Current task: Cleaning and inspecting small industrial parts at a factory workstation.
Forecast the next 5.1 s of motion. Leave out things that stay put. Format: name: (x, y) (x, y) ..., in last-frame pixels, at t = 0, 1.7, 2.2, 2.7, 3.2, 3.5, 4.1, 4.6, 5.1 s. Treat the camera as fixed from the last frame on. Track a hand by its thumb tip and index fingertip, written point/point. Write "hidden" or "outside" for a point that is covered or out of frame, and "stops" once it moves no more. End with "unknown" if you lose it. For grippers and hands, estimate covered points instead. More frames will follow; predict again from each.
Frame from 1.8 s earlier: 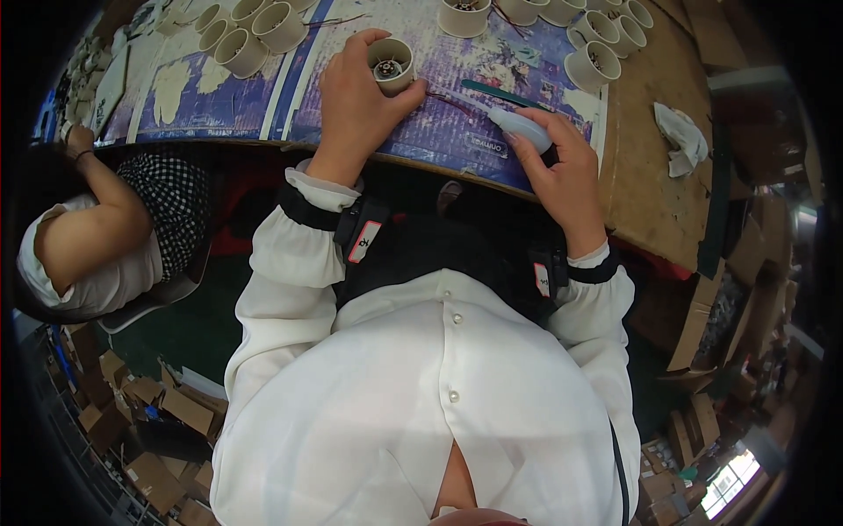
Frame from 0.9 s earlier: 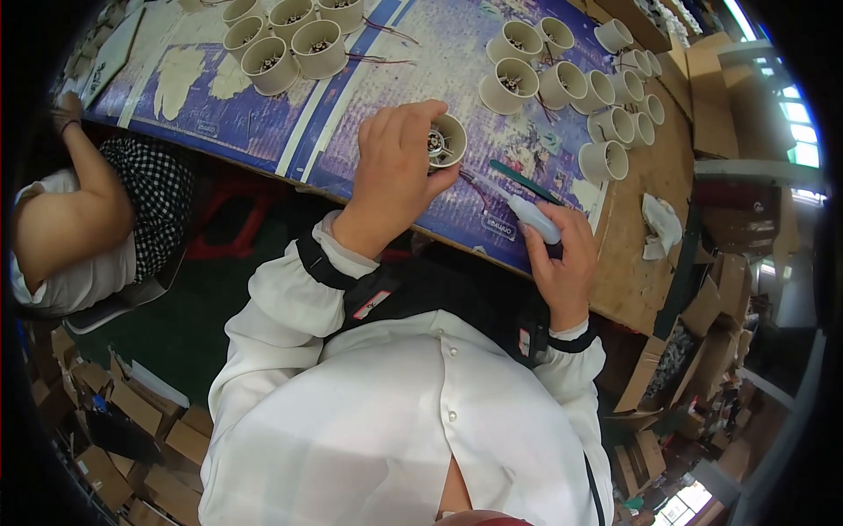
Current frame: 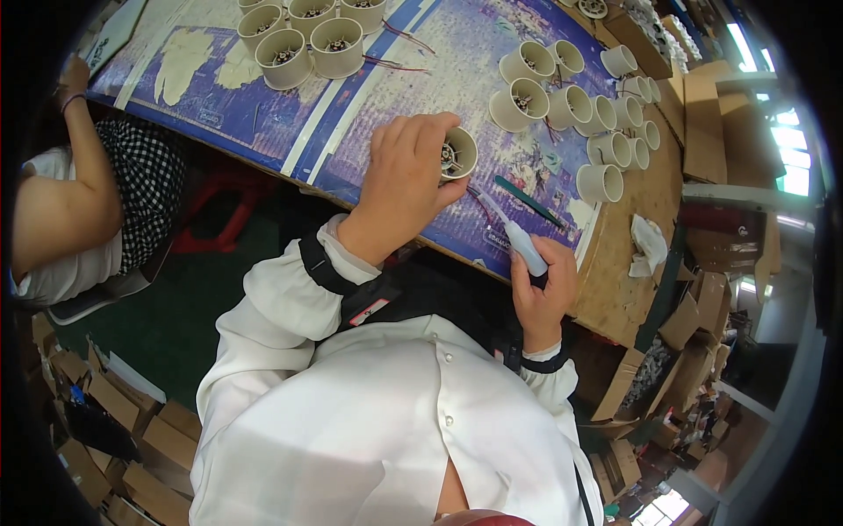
cream cylindrical housing with wires: (454, 154) (456, 154) (456, 154) (451, 150) (310, 83) stops
cream cylindrical housing with wires: (519, 104) (519, 104) (519, 104) (519, 104) (519, 104) (519, 104) (483, 124) (426, 150) (418, 159)
small white glue bottle with nozzle: (524, 247) (536, 246) (539, 245) (617, 246) (615, 250) (614, 244) (624, 259) stops
left hand: (460, 174)/(459, 122) (458, 178)/(459, 122) (462, 176)/(459, 124) (471, 173)/(451, 113) (330, 87)/(292, 56) (359, 93)/(321, 56) (463, 150)/(468, 118) (438, 184)/(421, 99) (429, 184)/(438, 128)
right hand: (518, 252)/(533, 240) (536, 251)/(545, 238) (539, 251)/(550, 238) (608, 255)/(612, 240) (609, 251)/(618, 236) (600, 240)/(614, 234) (619, 295)/(649, 287) (478, 183)/(495, 157) (460, 193)/(471, 164)

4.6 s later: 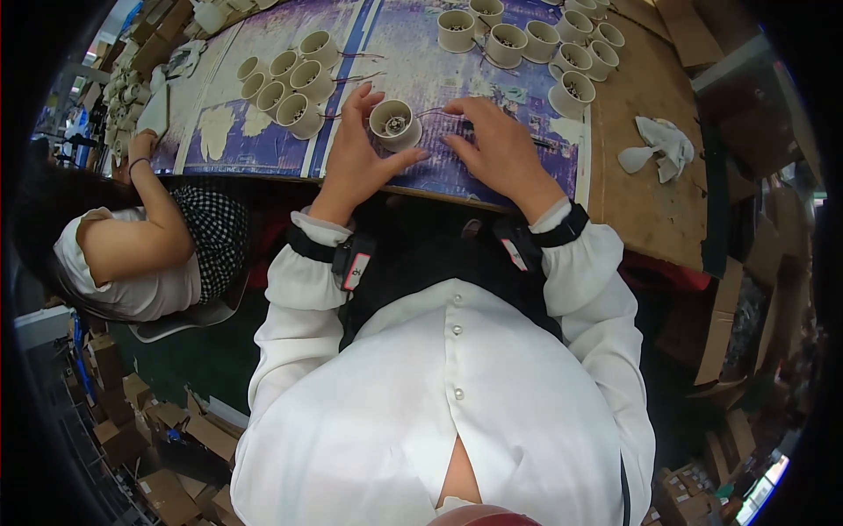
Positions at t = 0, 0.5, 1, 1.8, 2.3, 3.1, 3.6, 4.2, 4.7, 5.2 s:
cream cylindrical housing with wires: (394, 125) (392, 134) (391, 136) (407, 136) (407, 135) (404, 136) (404, 136) (403, 133) (408, 133) (410, 136)
left hand: (419, 149)/(375, 92) (412, 151)/(399, 106) (411, 154)/(402, 109) (416, 152)/(413, 105) (422, 157)/(416, 105) (425, 162)/(414, 110) (426, 162)/(412, 110) (421, 163)/(409, 102) (426, 161)/(415, 107) (427, 165)/(416, 110)
right hand: (450, 135)/(451, 108) (440, 150)/(438, 122) (441, 143)/(438, 133) (443, 140)/(436, 126) (442, 143)/(438, 133) (449, 147)/(436, 135) (453, 148)/(438, 137) (446, 142)/(440, 134) stops

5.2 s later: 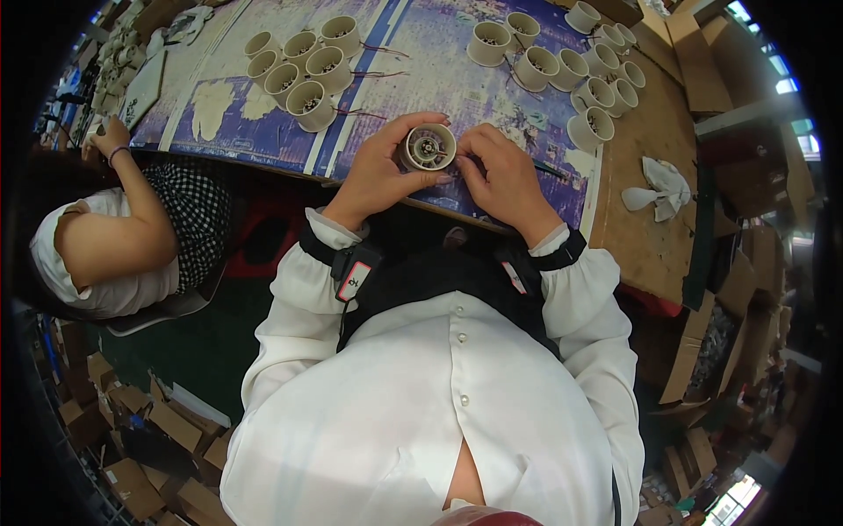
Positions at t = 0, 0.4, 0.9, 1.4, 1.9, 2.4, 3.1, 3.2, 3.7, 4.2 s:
cream cylindrical housing with wires: (429, 147) (424, 142) (418, 138) (419, 133) (429, 137) (423, 152) (439, 155) (440, 154) (432, 141) (432, 141)
dark green tweezers: (548, 168) (548, 168) (548, 168) (548, 168) (548, 168) (548, 168) (498, 147) (499, 150) (496, 113) (452, 92)
left hand: (444, 181)/(442, 121) (439, 178)/(435, 113) (434, 170)/(428, 106) (427, 114)/(432, 107) (443, 138)/(430, 105) (438, 174)/(439, 126) (450, 166)/(448, 127) (450, 167)/(448, 126) (444, 155)/(433, 111) (444, 156)/(430, 109)
right hand: (463, 163)/(464, 154) (458, 163)/(461, 154) (456, 161)/(452, 149) (463, 159)/(455, 145) (472, 163)/(458, 149) (474, 191)/(455, 170) (528, 176)/(515, 156) (536, 170)/(526, 152) (511, 129)/(507, 120) (472, 117)/(483, 90)

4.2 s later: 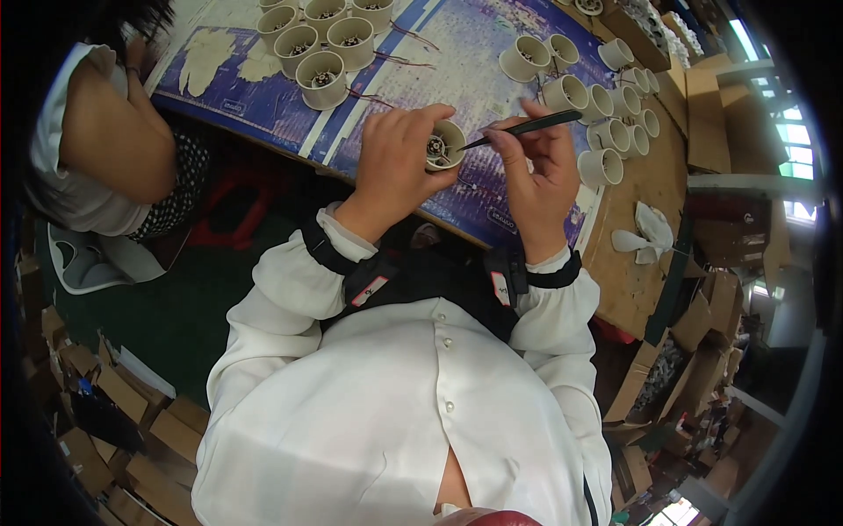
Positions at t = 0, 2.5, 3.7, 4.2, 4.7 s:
dark green tweezers: (524, 128) (499, 133) (501, 142) stops
right hand: (498, 134)/(516, 109) (473, 140)/(485, 130) (475, 147)/(485, 137) unknown

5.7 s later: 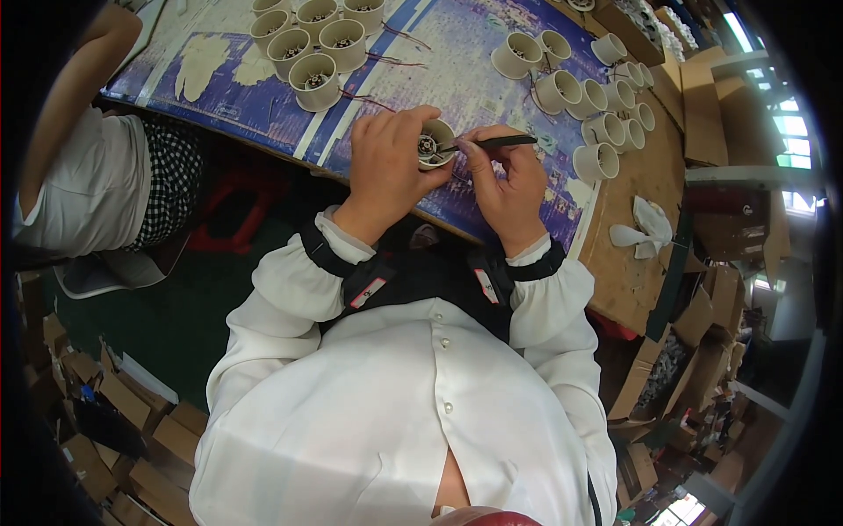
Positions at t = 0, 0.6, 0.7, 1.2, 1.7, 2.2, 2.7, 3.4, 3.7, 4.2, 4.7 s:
cream cylindrical housing with wires: (436, 143) (438, 144) (437, 145) (437, 145) (436, 141) (411, 136) (409, 133) (412, 135) stops
small white glue bottle with nozzle: (626, 235) (626, 235) (626, 235) (626, 235) (626, 235) (626, 235) (621, 230) (531, 225) (527, 225) (521, 222) (514, 220)
dark green tweezers: (493, 142) (499, 142) (496, 142) (490, 146) (581, 154) (537, 206) stops
left hand: (443, 160)/(439, 114) (444, 162)/(440, 115) (444, 163)/(441, 116) (444, 162)/(439, 115) (444, 159)/(437, 114) (437, 155)/(424, 107) stops
right hand: (466, 147)/(474, 135) (465, 146)/(475, 135) (466, 146)/(476, 136) (462, 147)/(472, 137) (540, 152)/(548, 143) (558, 227)/(567, 221) (613, 227)/(628, 229) (518, 227)/(534, 211) (513, 228)/(530, 213) unknown

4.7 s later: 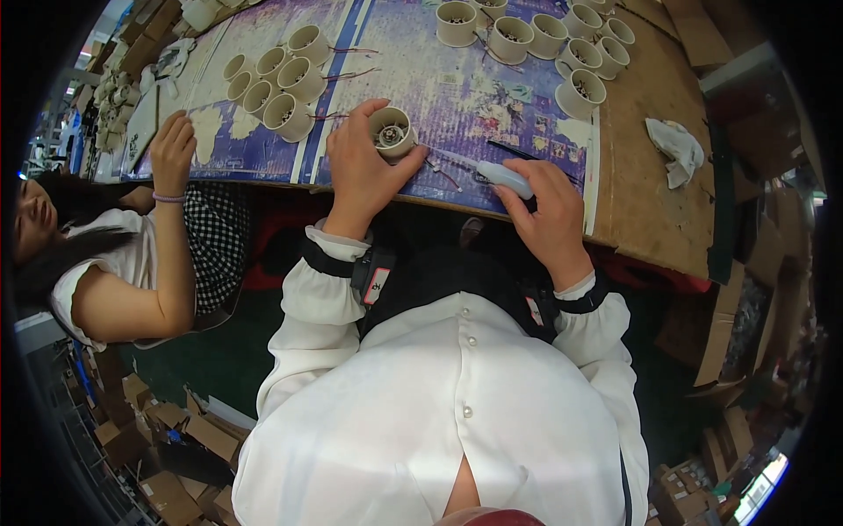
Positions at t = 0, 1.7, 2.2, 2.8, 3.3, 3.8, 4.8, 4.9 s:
cream cylindrical housing with wires: (391, 133) (412, 138) (412, 137) (411, 137) (409, 138) (384, 128) (256, 117) (256, 117)
small white glue bottle with nozzle: (504, 179) (513, 184) (514, 183) (513, 181) (537, 183) (620, 161) (640, 172) (638, 171)
left hand: (421, 150)/(385, 105) (430, 156)/(399, 111) (430, 155)/(398, 111) (430, 155)/(398, 111) (432, 156)/(398, 111) (412, 143)/(378, 106) (468, 34)/outside (466, 36)/(452, 1)
right hand: (504, 188)/(512, 166) (524, 193)/(524, 175) (529, 191)/(521, 174) (529, 188)/(522, 171) (542, 188)/(545, 169) (623, 179)/(613, 153) (620, 169)/(637, 151) (621, 171)/(641, 151)

